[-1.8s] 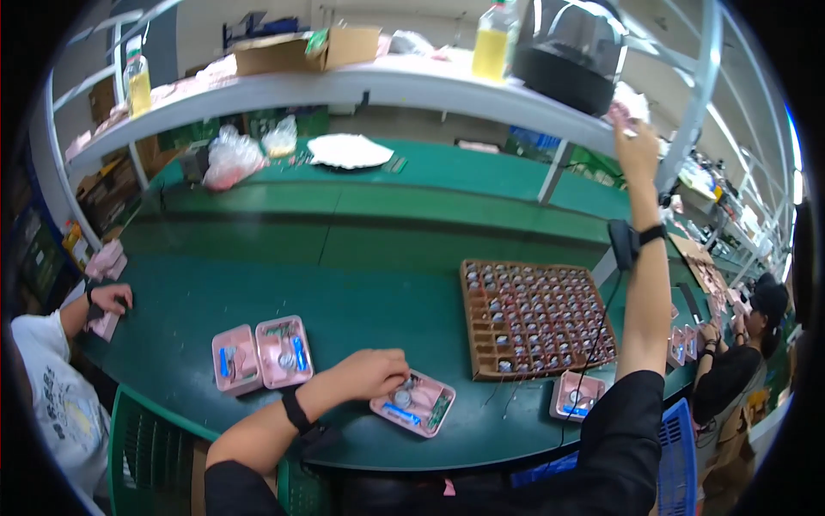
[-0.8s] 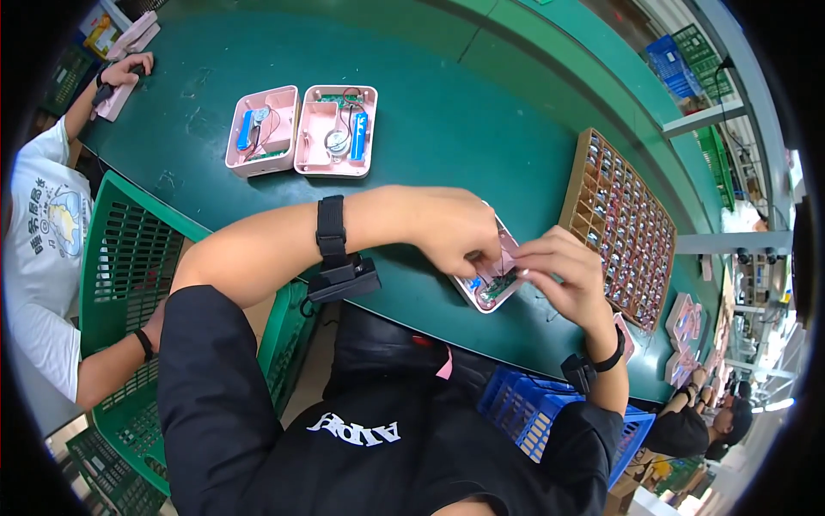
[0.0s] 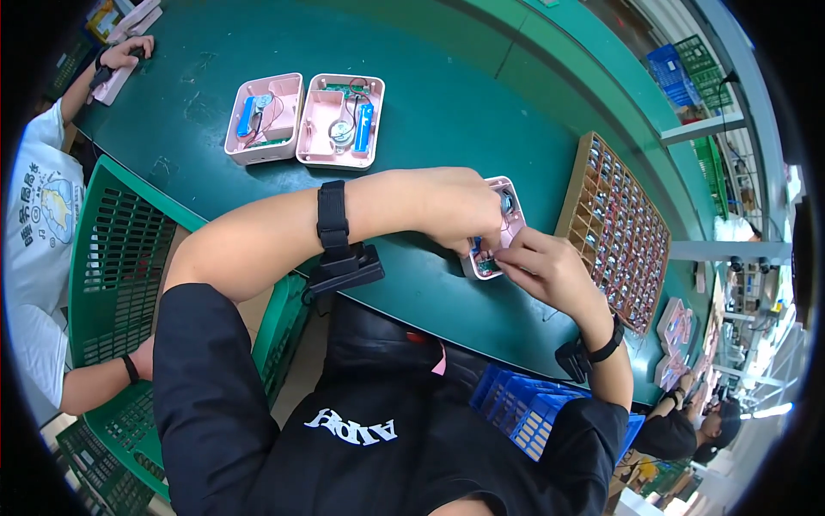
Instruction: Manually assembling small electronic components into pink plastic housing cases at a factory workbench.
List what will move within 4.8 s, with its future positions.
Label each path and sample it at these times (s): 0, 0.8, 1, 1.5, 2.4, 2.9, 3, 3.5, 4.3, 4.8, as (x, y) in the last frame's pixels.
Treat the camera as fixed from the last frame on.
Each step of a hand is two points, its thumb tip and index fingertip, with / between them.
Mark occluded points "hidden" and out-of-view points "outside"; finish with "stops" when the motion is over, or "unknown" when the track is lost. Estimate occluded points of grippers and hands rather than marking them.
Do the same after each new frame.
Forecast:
pink plastic housing case with electronics: (496, 230) (471, 231) (472, 230) (483, 241) (465, 243) (506, 76) (620, 42) stops
pink plastic housing case with electronics: (340, 120) (340, 120) (340, 120) (340, 120) (340, 120) (340, 120) (343, 124) (472, 189) (470, 236) (469, 233)
small round motor with wires: hidden hidden hidden hidden hidden hidden hidden hidden (578, 260) (540, 248)
left hand: (465, 257)/(478, 248) (471, 256)/(479, 250) (471, 252)/(473, 250) (472, 249)/(472, 249) (475, 235)/(483, 241) (330, 81)/(333, 79) (329, 85)/(329, 83) (432, 172)/(430, 156) (443, 212)/(445, 197) (454, 206)/(471, 182)
right hand: (509, 265)/(504, 256) (508, 264)/(505, 258) (514, 267)/(495, 260) (517, 260)/(496, 255) (518, 265)/(501, 246) (540, 143)/(541, 117) (538, 142)/(539, 129) (588, 276)/(592, 267) (617, 242)/(609, 246) (584, 236)/(571, 236)

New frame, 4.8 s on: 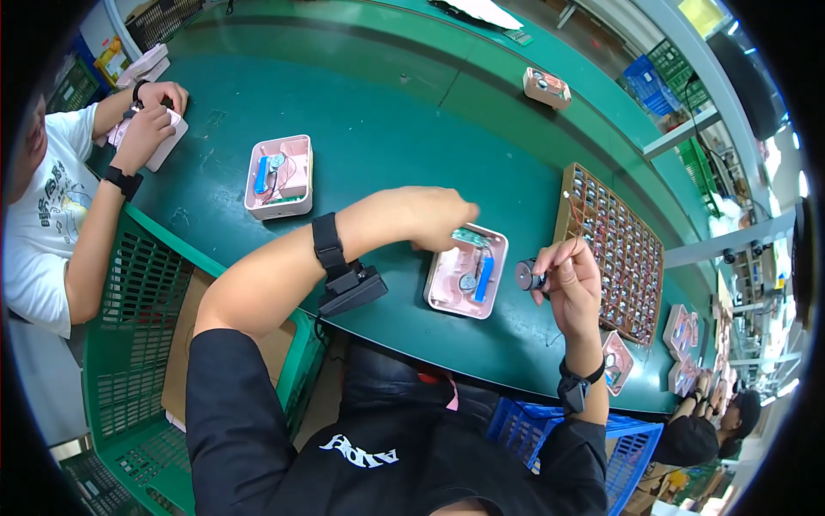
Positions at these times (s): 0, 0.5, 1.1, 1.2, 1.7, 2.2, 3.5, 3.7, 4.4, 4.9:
pink plastic housing case with electronics: (465, 271) (486, 269) (461, 280) (461, 280) (461, 280) (457, 271) (471, 261) (473, 262) (469, 263) (462, 267)
small round motor with wires: (528, 275) (513, 257) (529, 242) (525, 239) (518, 243) (458, 232) (459, 238) (461, 240) (458, 236) (454, 236)
left hand: (450, 248)/(464, 224) (466, 246)/(479, 232) (508, 248)/(521, 237) (505, 242)/(514, 232) (504, 246)/(511, 237) (449, 233)/(455, 222) (448, 237)/(451, 235) (450, 237)/(454, 234) (441, 236)/(448, 222) (438, 246)/(451, 220)
right hand: (566, 258)/(556, 260) (558, 247)/(548, 250) (563, 237)/(553, 237) (561, 233)/(552, 231) (552, 242)/(541, 235) (458, 314)/(495, 238) (463, 307)/(508, 232) (464, 306)/(508, 232) (472, 297)/(505, 236) (462, 240)/(463, 234)

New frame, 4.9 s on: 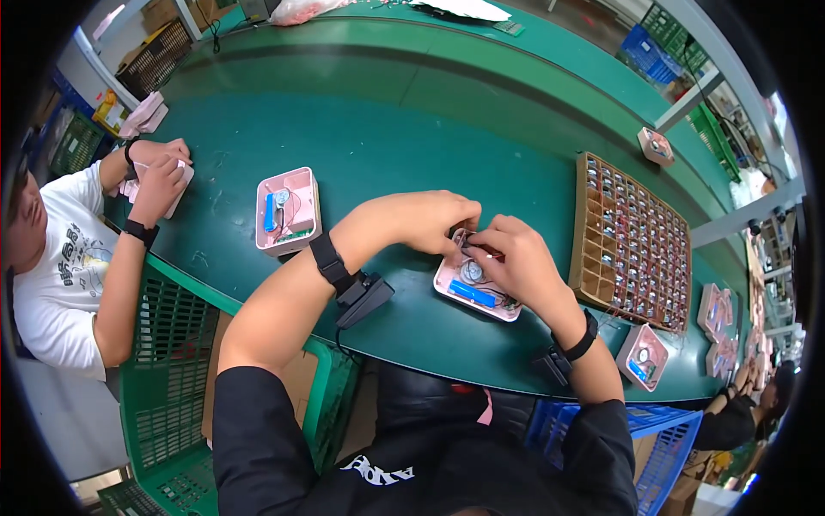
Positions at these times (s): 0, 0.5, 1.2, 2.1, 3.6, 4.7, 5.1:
pink plastic housing case with electronics: (480, 280) (479, 281) (478, 279) (485, 276) (485, 254) stops
left hand: (454, 260)/(465, 232) (454, 263)/(465, 232) (465, 255)/(472, 230) (487, 237)/(477, 233) (468, 263)/(488, 265) (475, 289)/(486, 278) (474, 291)/(484, 280)
right hand: (478, 252)/(478, 245) (482, 258)/(493, 258) (490, 258)/(492, 250) (515, 259)/(508, 248) (504, 271)/(497, 262) (507, 276)/(494, 268) (506, 277)/(494, 269)

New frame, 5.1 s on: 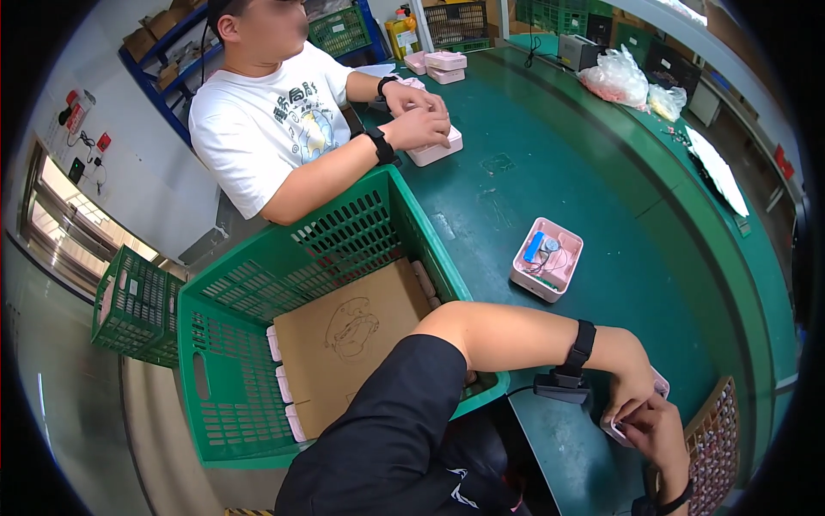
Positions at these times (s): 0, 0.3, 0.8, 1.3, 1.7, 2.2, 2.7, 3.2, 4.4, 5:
pink plastic housing case with electronics: (635, 406) (636, 404) (636, 398) (626, 425) (630, 425) (634, 421) (628, 431) (767, 325) stops
pink plastic housing case with electronics: (547, 258) (547, 258) (547, 258) (547, 258) (547, 258) (547, 258) (547, 258) (547, 258) (608, 318) (613, 333)
left hand: (600, 424)/(610, 422) (600, 425)/(610, 422) (597, 432)/(607, 424) (603, 421)/(610, 415) (606, 421)/(610, 417) (605, 421)/(608, 418) (613, 410)/(616, 406) (601, 278)/(597, 244) (642, 362)/(640, 356) (623, 412)/(620, 402)
right hand: (626, 432)/(626, 420) (625, 432)/(625, 421) (622, 430)/(623, 426) (624, 424)/(623, 415) (627, 423)/(624, 415) (619, 426)/(621, 416) (614, 436)/(629, 411) (680, 363)/(699, 336) (575, 413)/(593, 392) (571, 417)/(593, 394)

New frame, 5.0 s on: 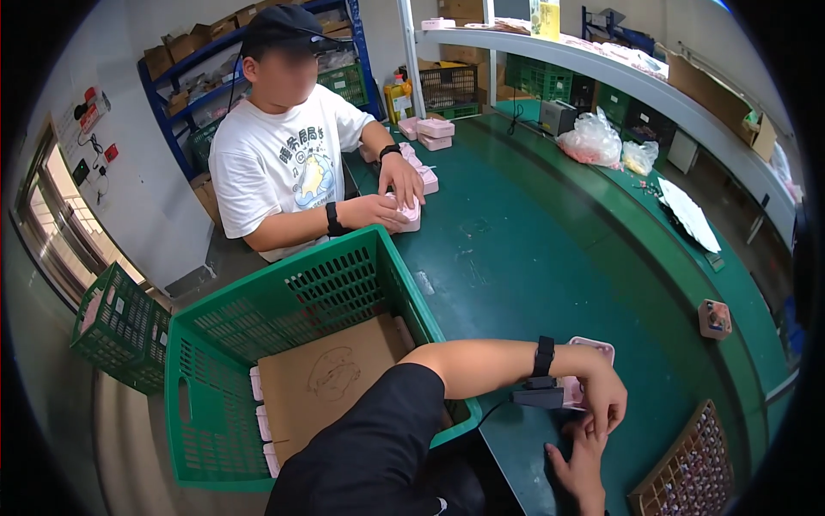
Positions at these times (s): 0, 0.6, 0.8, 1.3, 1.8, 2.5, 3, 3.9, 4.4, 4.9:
pink plastic housing case with electronics: (584, 374) (573, 389) (585, 405) (586, 410) (587, 429) (591, 459) (596, 463) stops
small round motor with wires: hidden hidden hidden hidden hidden hidden (656, 442) (647, 434) (609, 441) (611, 445)
left hand: (599, 443)/(596, 436) (573, 372)/(564, 356) (600, 394)/(600, 380) (600, 394)/(609, 385) (585, 395)/(585, 389) (595, 426)/(589, 423) (627, 437)/(635, 421) (629, 433)/(639, 426) (591, 436)/(598, 429) (587, 439)/(591, 434)
right hand: (549, 454)/(569, 431) (550, 459)/(567, 425) (559, 454)/(573, 428) (561, 451)/(571, 435) (662, 467)/(669, 461) (674, 498)/(673, 503) (678, 459)/(665, 473) (662, 453)/(650, 468) (632, 468)/(639, 457) (563, 495)/(622, 445)

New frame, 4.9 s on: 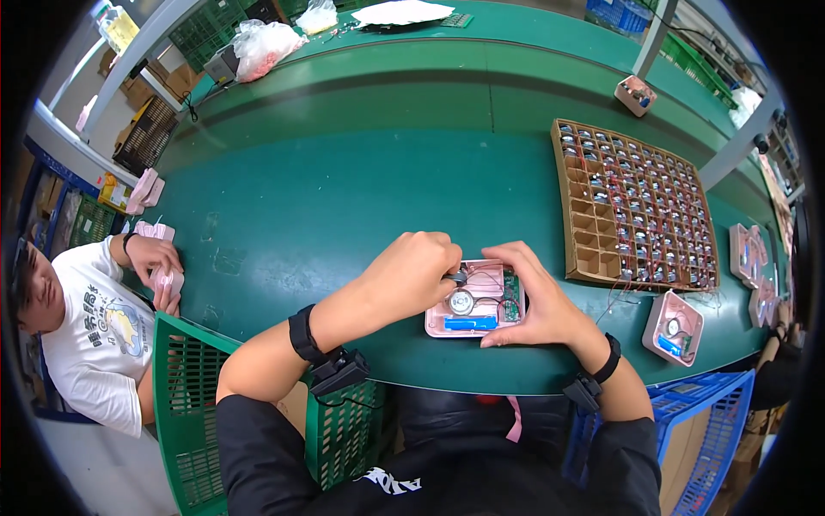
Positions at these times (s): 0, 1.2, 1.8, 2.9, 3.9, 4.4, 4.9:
pink plastic housing case with electronics: (476, 299) (468, 307) (468, 317) (471, 288) (470, 274) (466, 274) (489, 263)
small round motor with wires: (459, 275) (461, 279) hidden (468, 255) (468, 255) (468, 255) hidden
left hand: (444, 283)/(443, 275) (453, 277)/(449, 272) (466, 291)/(475, 285) (453, 342)/(469, 314) (462, 321)/(469, 292) (465, 321)/(470, 294) (489, 315)/(510, 279)
right hand: (485, 348)/(487, 253) (488, 322)/(488, 258) (536, 311)/(531, 302) (539, 312)/(520, 304) (506, 292)/(494, 287) (496, 299)/(492, 292) (519, 298)/(515, 298)

